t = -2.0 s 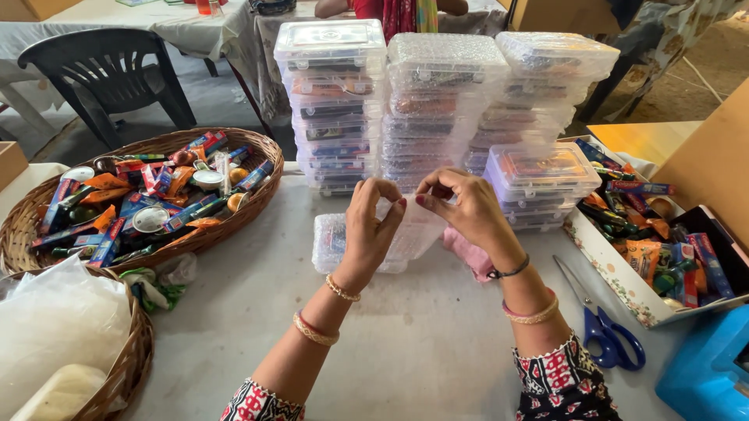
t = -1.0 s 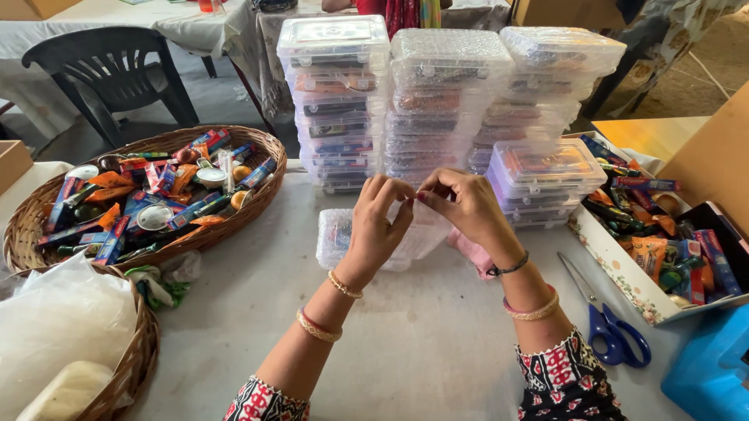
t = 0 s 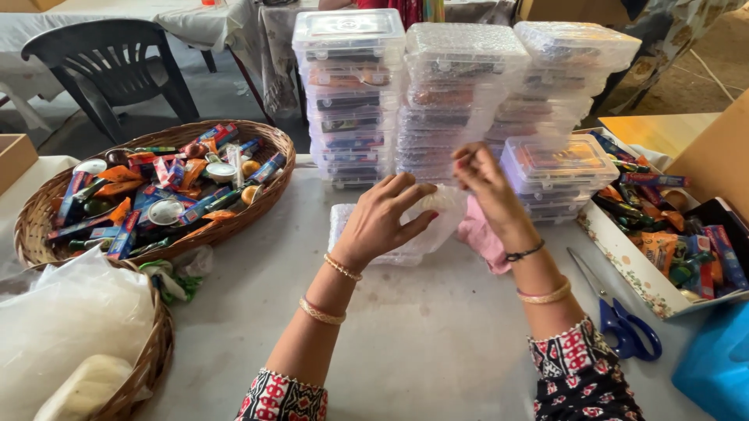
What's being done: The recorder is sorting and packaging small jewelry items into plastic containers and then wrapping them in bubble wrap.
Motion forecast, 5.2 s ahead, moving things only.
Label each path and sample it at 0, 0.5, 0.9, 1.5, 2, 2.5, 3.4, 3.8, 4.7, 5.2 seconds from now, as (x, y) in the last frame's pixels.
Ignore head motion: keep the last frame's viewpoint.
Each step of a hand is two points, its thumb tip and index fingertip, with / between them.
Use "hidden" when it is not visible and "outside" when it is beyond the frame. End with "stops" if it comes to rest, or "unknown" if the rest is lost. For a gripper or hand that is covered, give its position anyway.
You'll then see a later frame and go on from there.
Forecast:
bubble-wrapped plastic box: (424, 222) (414, 225) (424, 229) (418, 231) (413, 231) (408, 230) (407, 229) (411, 225) (422, 229) (421, 229)
strip of clear tape: hidden hidden hidden outside outside outside (465, 189) (430, 182) (426, 198) hidden
left hand: (433, 215)/(433, 190) (427, 212)/(426, 186) (434, 211)/(436, 195) (431, 210)/(432, 193) (431, 212)/(427, 194) (423, 216)/(419, 195) (413, 221)/(413, 198) (415, 223)/(416, 199) (416, 226)/(436, 197) (420, 222)/(426, 197)
right hand: (455, 169)/(453, 161) (605, 202)/(616, 196) outside outside outside (733, 379)/outside (471, 206)/(477, 187) (434, 194)/(433, 177) (439, 192)/(431, 195) (444, 181)/(430, 184)

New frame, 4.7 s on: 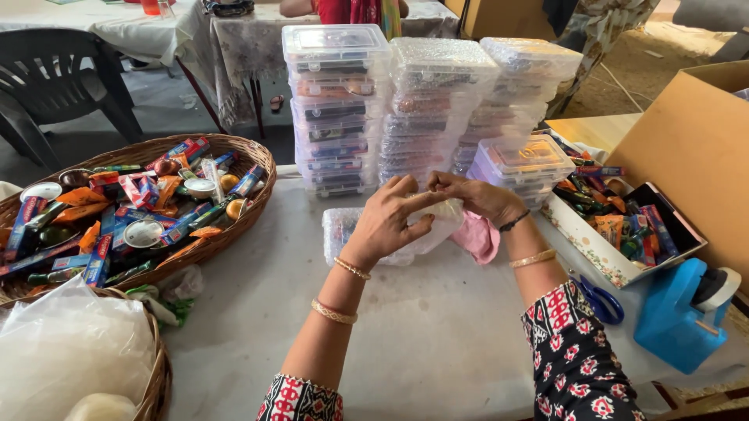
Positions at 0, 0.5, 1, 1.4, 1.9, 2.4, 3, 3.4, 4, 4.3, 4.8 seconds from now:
bubble-wrapped plastic box: (429, 225) (427, 225) (424, 223) (424, 228) (431, 207) (394, 198) (376, 215) (375, 216) (396, 201) (401, 199) (402, 203)
bubble-wrapped plastic box: (351, 235) (351, 235) (351, 235) (351, 235) (351, 235) (351, 235) (351, 235) (351, 235) (390, 237) stops
left hand: (429, 222)/(446, 193) (432, 217)/(436, 194) (431, 213)/(428, 185) (423, 219)/(418, 204) (412, 200)/(395, 164) (367, 187)/(340, 169) (347, 197)/(322, 194) (339, 195)/(335, 211) (362, 193)/(346, 195) (368, 195)/(347, 182) (370, 199)/(354, 182)
right hand: (439, 190)/(430, 193) (440, 179)/(426, 183) (443, 194)/(440, 185) (446, 197)/(437, 199) (467, 183)/(469, 179) (449, 184)/(443, 181) (412, 205)/(421, 220) (421, 203)/(417, 204) (435, 193)/(425, 193) (444, 189)/(429, 183) (441, 190)/(426, 185)

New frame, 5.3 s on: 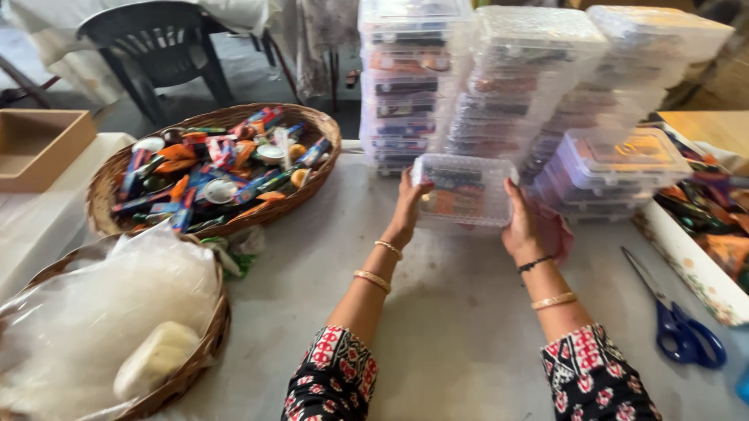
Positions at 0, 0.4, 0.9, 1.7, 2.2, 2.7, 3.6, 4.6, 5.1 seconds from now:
bubble-wrapped plastic box: (463, 191) (461, 188) (462, 195) (442, 187) (416, 165) (409, 133) (626, 147) (664, 137) (664, 137)
bubble-wrapped plastic box: (462, 220) (467, 216) (465, 218) (440, 212) (436, 176) (448, 154) (627, 181) (647, 169) (647, 169)
clear plastic box with filled contents: (625, 157) (625, 157) (625, 157) (626, 156) (588, 170) (452, 230) (456, 238) stops
left hand: (429, 184)/(421, 164) (425, 185)/(418, 166) (428, 205)/(417, 159) (400, 184)/(400, 158) (368, 167)/(379, 162) (341, 145)/(354, 130) (556, 141)/(541, 131) (568, 141)/(530, 124) (590, 155)/(555, 127)
right hand: (512, 183)/(502, 175) (509, 180)/(499, 171) (507, 190)/(497, 165) (570, 192)/(597, 159) (551, 183)/(574, 160) (418, 266)/(416, 240) (494, 311)/(506, 293) (493, 315)/(503, 295) outside/(733, 150)

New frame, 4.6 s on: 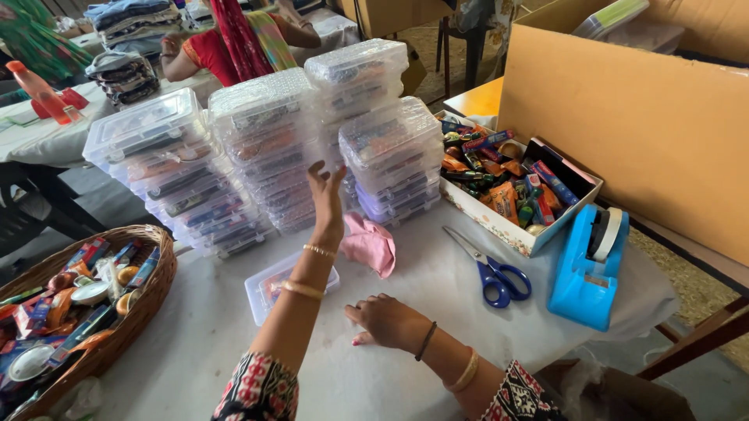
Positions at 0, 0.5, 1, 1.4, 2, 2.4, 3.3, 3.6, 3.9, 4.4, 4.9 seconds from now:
bubble-wrapped plastic box: (390, 136) (390, 136) (369, 159) (326, 186) (317, 188) (319, 190) (318, 191) (340, 196) (358, 222) (366, 238) (359, 154)
bubble-wrapped plastic box: (396, 164) (396, 164) (377, 189) (358, 194) (354, 195) (358, 194) (359, 194) (375, 211) (386, 234) (385, 251) (374, 185)
left hand: (342, 168)/(319, 162) (360, 173)/(338, 157) (324, 187)/(315, 178) (283, 219)/(295, 199) (275, 227)/(283, 205) (275, 227)/(283, 207) (278, 226)/(287, 207) (296, 224)/(304, 208) (308, 226)/(309, 205) (315, 230)/(316, 206) (333, 213)/(323, 186)
right hand: (355, 344)/(359, 321) (453, 129)/(450, 128) (481, 122)/(452, 115) (440, 109)/(433, 101) (390, 133)/(387, 123) (390, 128)/(400, 108) (382, 136)/(390, 125) (380, 136)/(388, 123) (380, 136)/(385, 121) (400, 126)/(404, 108) (429, 87)/(414, 93)

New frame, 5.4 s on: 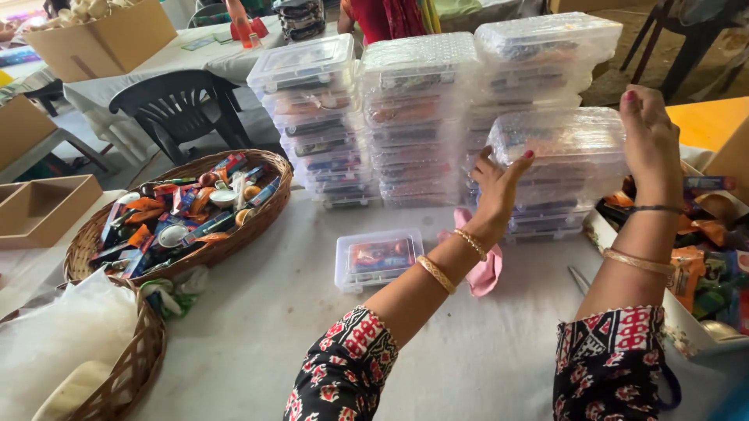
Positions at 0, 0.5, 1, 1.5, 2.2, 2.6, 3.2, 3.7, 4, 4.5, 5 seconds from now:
bubble-wrapped plastic box: (557, 140) (516, 152) stops
bubble-wrapped plastic box: (557, 178) (531, 179) stops
clear plastic box with filled contents: (379, 257) (379, 257) (379, 257) (379, 257) (379, 257) (388, 255) (383, 249) (383, 251) (398, 251) (387, 246) (395, 237)
pink cloth: (480, 260) (480, 260) (480, 260) (480, 260) (465, 256) (415, 268) (391, 282) (326, 262) (353, 258) (341, 263) (407, 233)
left hand: (529, 154)/(486, 149) (475, 248)/(469, 222) (422, 348)/(432, 317) (432, 333)/(440, 301) (434, 337)/(440, 316) (363, 249)/(343, 223) (366, 250)/(343, 222) (354, 234)/(354, 225) (351, 237)/(350, 232) (350, 240)/(343, 229) (334, 234)/(331, 228)
right hand: (625, 92)/(627, 90) (648, 87)/(646, 101) (452, 172)/(460, 138) (395, 237)/(396, 214) (448, 250)/(447, 231) (438, 256)/(440, 238) (402, 282)/(381, 250) (372, 249)/(370, 227) (354, 234)/(354, 217) (349, 243)/(344, 221) (439, 210)/(438, 203)

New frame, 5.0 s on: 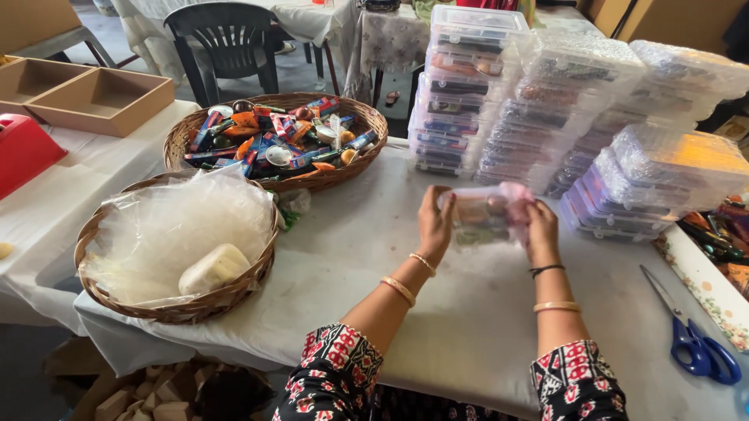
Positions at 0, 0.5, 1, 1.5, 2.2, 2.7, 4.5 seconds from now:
clear plastic box with filled contents: (486, 215) (497, 195) (494, 196) (479, 209) (480, 223) (478, 220) (488, 234)
pink cloth: (518, 210) (516, 217) (499, 233) (515, 238) (574, 246) stops
left hand: (456, 196)/(450, 191) (490, 212)/(455, 180) (481, 214)/(457, 175) (462, 211)/(435, 183) (471, 244)/(454, 201) (459, 251)/(447, 205) (440, 267)/(434, 240)
right hand: (531, 201)/(526, 196) (507, 196)/(485, 182) (528, 197)/(500, 182) (518, 201)/(517, 201) (524, 210)/(544, 191) (490, 222)/(501, 205) unknown

